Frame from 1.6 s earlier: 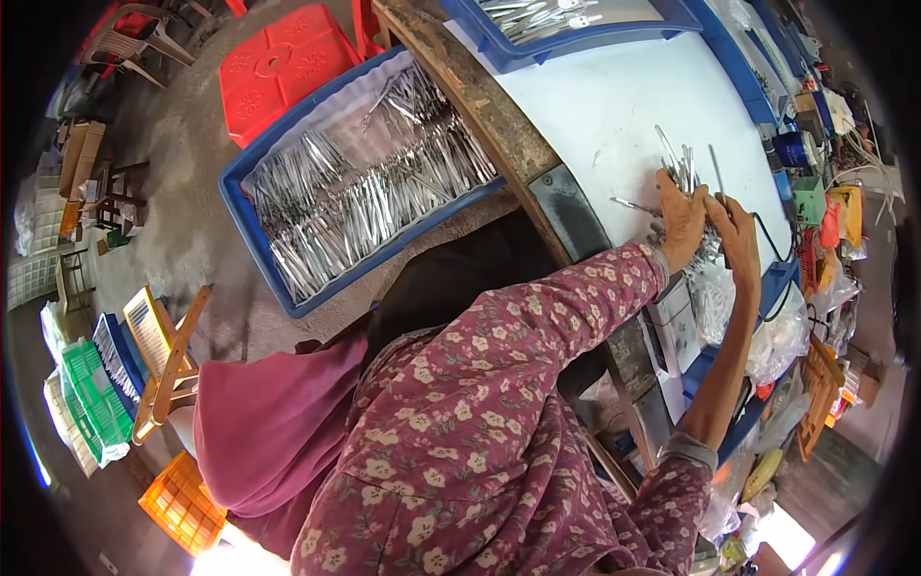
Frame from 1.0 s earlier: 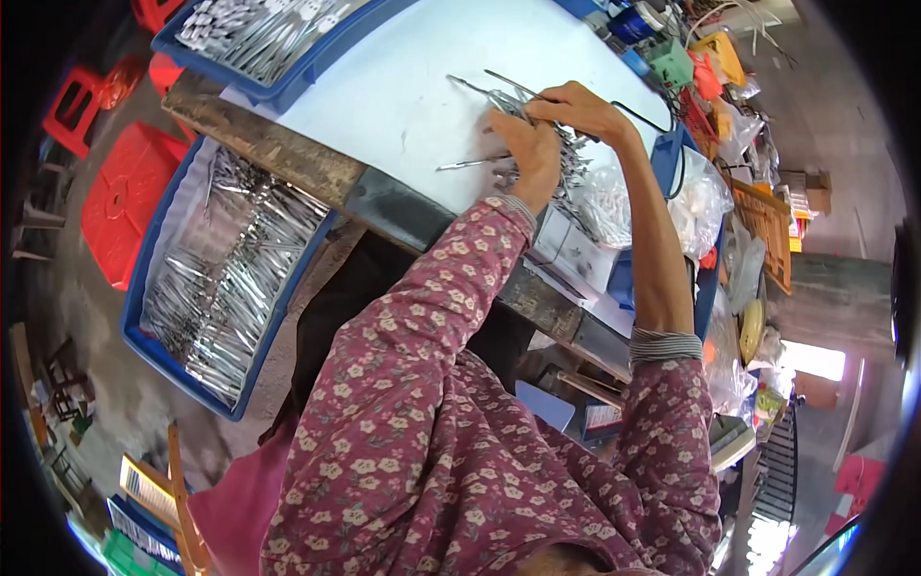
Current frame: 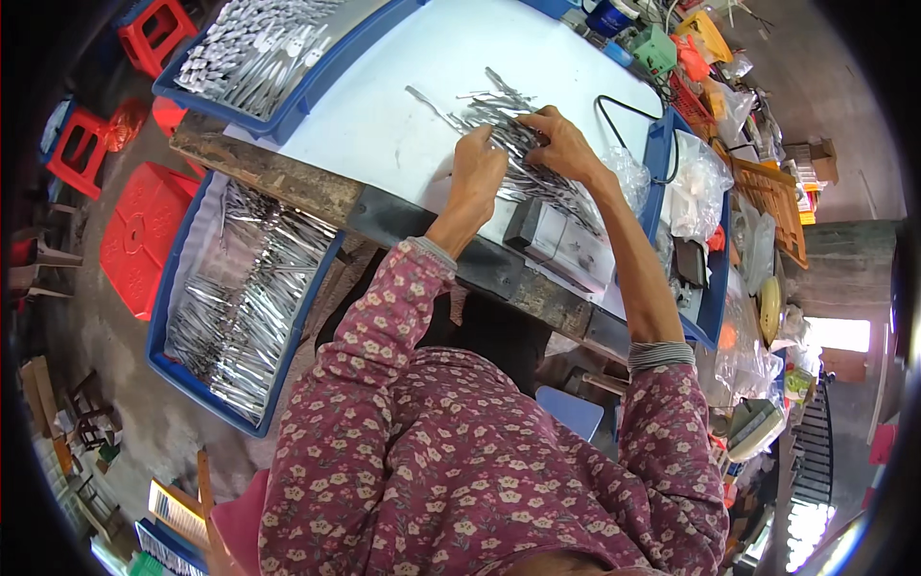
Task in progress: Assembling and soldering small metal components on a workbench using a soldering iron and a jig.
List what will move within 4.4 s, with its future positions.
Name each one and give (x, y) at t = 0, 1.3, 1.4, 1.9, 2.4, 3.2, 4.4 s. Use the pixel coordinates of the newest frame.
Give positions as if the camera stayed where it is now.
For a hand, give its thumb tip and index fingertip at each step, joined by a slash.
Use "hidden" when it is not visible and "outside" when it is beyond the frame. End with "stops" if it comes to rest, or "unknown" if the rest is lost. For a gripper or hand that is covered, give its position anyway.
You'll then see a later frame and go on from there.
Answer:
dark-handled screwdriver: (527, 112) (652, 234) (651, 209) (620, 184) (633, 178) (637, 230) (593, 291)
slim metal rod: hidden (412, 134) (410, 133) (469, 162) (542, 227) (582, 256) (560, 277)
small white plastic piece: hidden hidden hidden hidden hidden (613, 233) (562, 281)
left hand: (499, 153)/(503, 135) (398, 117)/(409, 112) (392, 116)/(402, 111) (431, 154)/(435, 151) (500, 214)/(509, 208) (549, 239)/(559, 227) (554, 277)/(565, 261)
right hand: (531, 158)/(519, 122) (642, 238)/(641, 230) (635, 226)/(631, 218) (616, 200)/(617, 196) (610, 200)/(612, 195) (612, 248)/(617, 222) (577, 311)/(578, 294)

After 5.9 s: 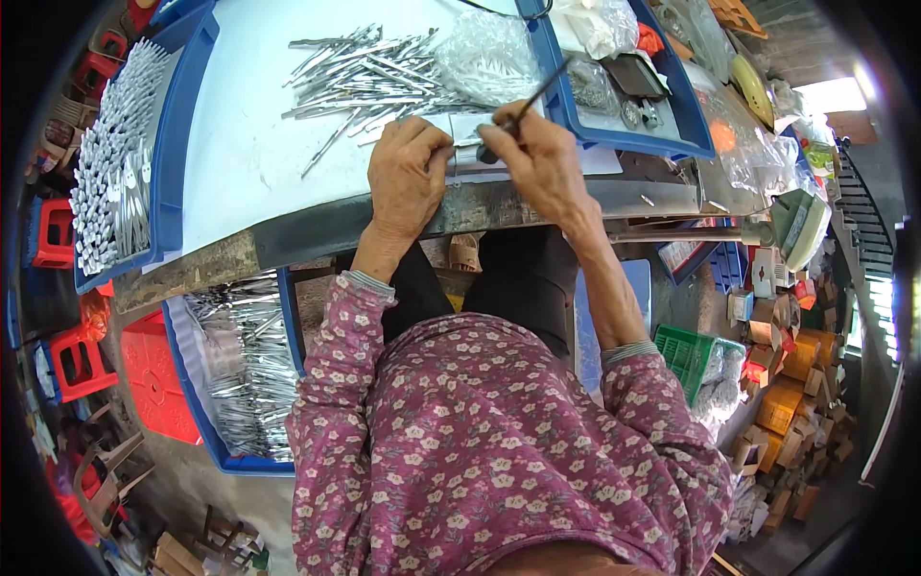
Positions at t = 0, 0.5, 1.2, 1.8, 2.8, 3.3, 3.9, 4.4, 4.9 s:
dark-handled screwdriver: (522, 111) (551, 115) (506, 44) (487, 52) (557, 83) (524, 171) (539, 182) (504, 138) (512, 86)
slim metal rod: (456, 147) (462, 145) (413, 128) (263, 141) (252, 149) stops
slim metal rod: (328, 144) (328, 144) (328, 144) (328, 144) (390, 144) (461, 157) (469, 161) (461, 137) (447, 146)
small white plastic piece: hidden hidden hidden hidden (520, 91) (508, 157) (493, 164) (476, 136) hidden
left hand: (445, 144)/(444, 142) (442, 148)/(442, 142) (392, 139)/(390, 134) (254, 161)/(248, 159) (366, 152)/(367, 141) (454, 164)/(463, 138) (457, 166)/(468, 138) (445, 143)/(454, 123) (438, 149)/(436, 146)
right hand: (485, 127)/(500, 117) (515, 116)/(530, 114) (514, 66)/(510, 60) (499, 68)/(506, 62) (524, 85)/(526, 87) (525, 165)/(517, 151) (520, 176)/(508, 162) (508, 147)/(495, 136) (473, 99)/(463, 83)

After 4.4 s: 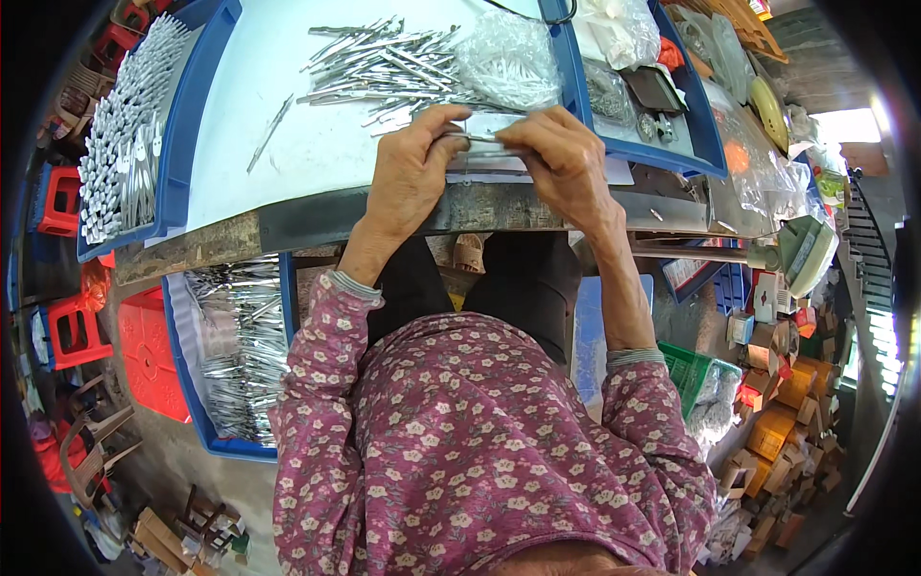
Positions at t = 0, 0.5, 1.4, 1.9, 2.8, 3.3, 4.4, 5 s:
dark-handled screwdriver: (518, 143) (530, 91) (616, 109) (618, 115) (506, 52) (510, 51) (546, 97) (558, 119)
slim metal rod: (475, 138) (460, 146) (477, 144) (478, 144) (302, 137) (280, 142) (247, 143) (247, 143)
left hand: (459, 142)/(470, 123) (452, 148)/(450, 145) (450, 146)/(451, 144) (447, 148)/(449, 143) (268, 168)/(265, 166) (261, 168)/(250, 162) (377, 100)/(391, 89) (372, 93)/(381, 83)
right hand: (522, 152)/(509, 139) (490, 100)/(481, 84) (552, 99)/(566, 90) (565, 105)/(575, 104) (519, 69)/(523, 70) (516, 73)/(525, 72) (522, 110)/(515, 91) (534, 124)/(518, 109)

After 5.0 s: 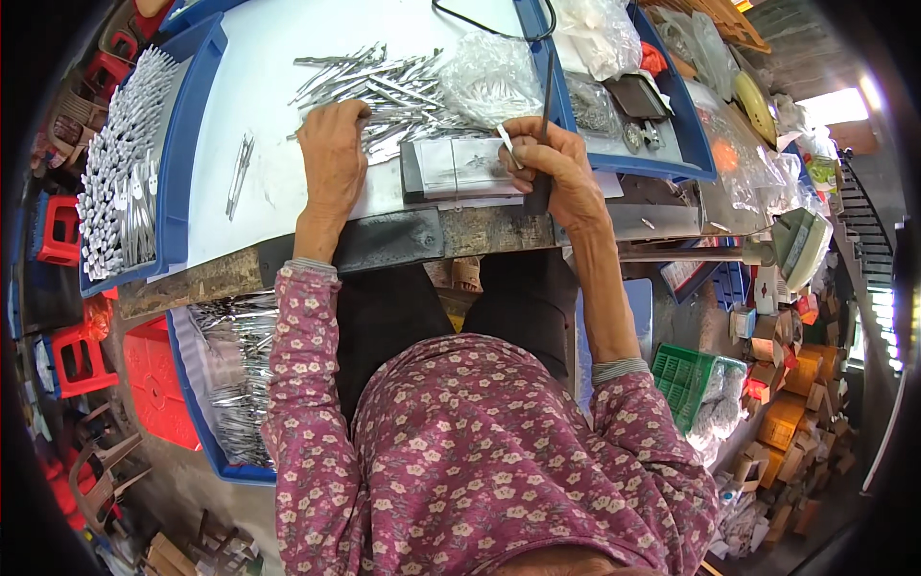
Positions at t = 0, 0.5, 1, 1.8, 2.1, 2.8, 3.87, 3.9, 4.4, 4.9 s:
dark-handled screwdriver: (543, 140) (567, 144) (506, 219) (510, 197) (503, 166) (535, 133) (598, 148) (600, 148) (549, 73) (482, 80)
slim metal rod: (353, 118) (465, 174) (463, 192) (471, 179) (471, 171) (469, 174) (487, 167) (489, 167) (461, 149) (290, 176)
small white plastic piece: (508, 144) (520, 152) (479, 192) (480, 177) hidden hidden hidden hidden hidden hidden
left hand: (360, 124)/(368, 113) (445, 176)/(455, 155) (466, 198)/(474, 158) (464, 184)/(483, 153) (463, 175)/(460, 161) (455, 174)/(458, 171) (460, 174)/(461, 169) (462, 172)/(463, 166) (432, 161)/(430, 158) (278, 199)/(275, 196)
right hand: (519, 147)/(504, 131) (531, 172)/(524, 145) (516, 208)/(494, 187) (520, 198)/(496, 180) (519, 175)/(503, 162) (501, 148)/(513, 135) (560, 141)/(564, 144) (562, 142)/(566, 145) (541, 99)/(538, 89) (495, 99)/(498, 97)

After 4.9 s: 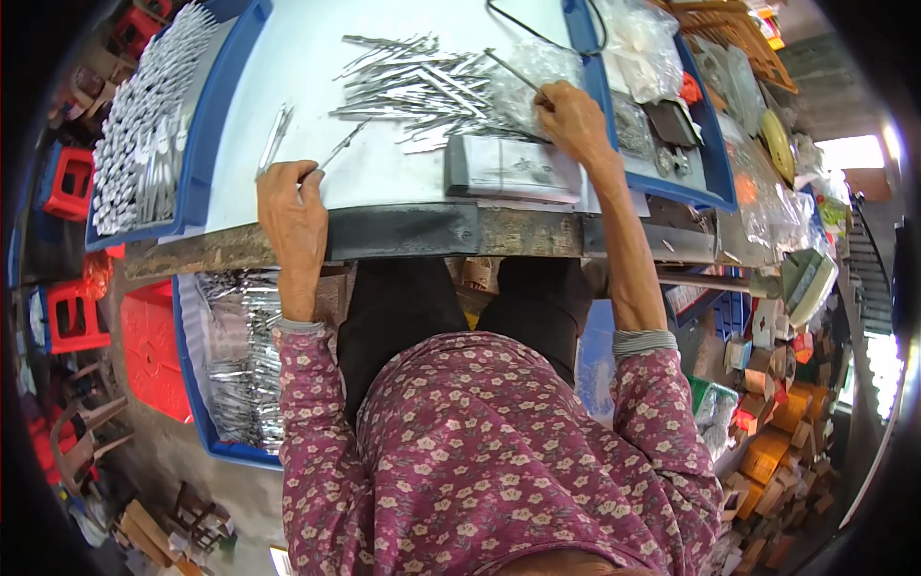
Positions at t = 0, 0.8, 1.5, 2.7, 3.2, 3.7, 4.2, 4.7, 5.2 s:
dark-handled screwdriver: (531, 86) (546, 82) (618, 120) (589, 163) (600, 174) (592, 179) (582, 189) (583, 198) (549, 220)
slim metal rod: (337, 150) (288, 139) (284, 151) stops
slim metal rod: hidden hidden hidden (379, 120) (485, 173) (505, 194) (493, 224) stops
small white plastic piece: hidden hidden (575, 128) (557, 161) (559, 176) (549, 182) (542, 197) (537, 206) (517, 215)
left hand: (316, 173)/(313, 169) (287, 157)/(283, 150) (360, 118)/(366, 105) (356, 130)/(356, 123) (466, 179)/(464, 171) (487, 203)/(483, 199) (490, 230)/(490, 213) (501, 231)/(499, 208) (498, 229)/(504, 205)
right hand: (542, 107)/(544, 105) (549, 99)/(560, 100) (588, 120)/(588, 114) (558, 172)/(555, 154) (561, 189)/(563, 170) (551, 199)/(553, 181) (543, 213)/(546, 193) (540, 227)/(546, 202) (531, 234)/(529, 212)

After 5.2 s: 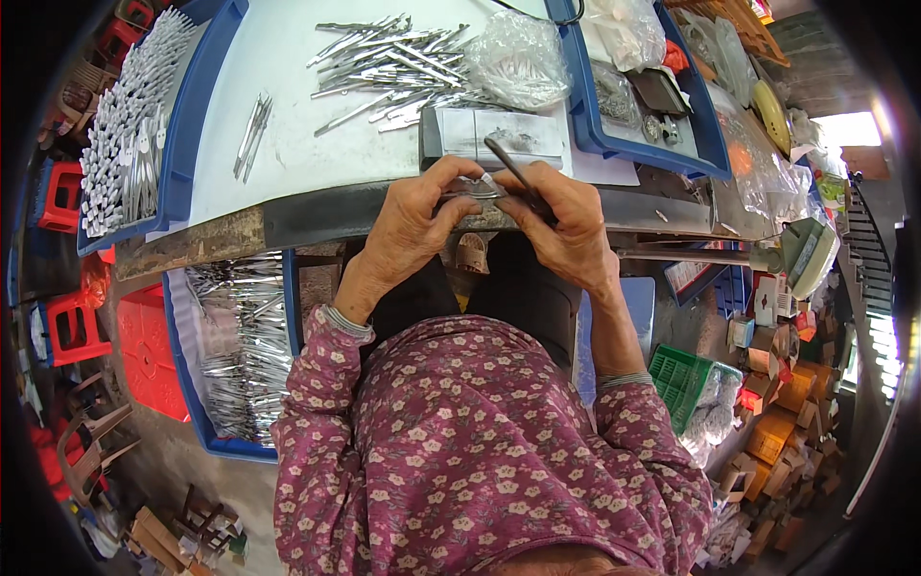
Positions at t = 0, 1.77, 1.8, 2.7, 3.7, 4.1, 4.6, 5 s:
dark-handled screwdriver: (525, 186) (494, 206) (494, 205) (493, 202) (488, 203) (501, 195) (500, 192) (514, 128)
slim metal rod: (472, 194) (469, 205) (469, 204) (467, 203) (466, 205) (461, 197) (460, 186) (483, 138)
small white plastic piece: (491, 183) hidden hidden hidden (477, 203) (471, 201) (481, 193) (503, 138)
left hand: (473, 200)/(477, 175) (474, 208)/(482, 185) (474, 207)/(482, 184) (468, 210)/(475, 190) (467, 208)/(475, 191) (464, 202)/(468, 187) (460, 188)/(454, 175) (475, 140)/(472, 140)
right hand: (507, 202)/(503, 178) (496, 214)/(491, 200) (496, 214)/(490, 200) (492, 214)/(486, 200) (488, 219)/(483, 204) (492, 213)/(489, 199) (503, 204)/(489, 189) (528, 146)/(519, 130)

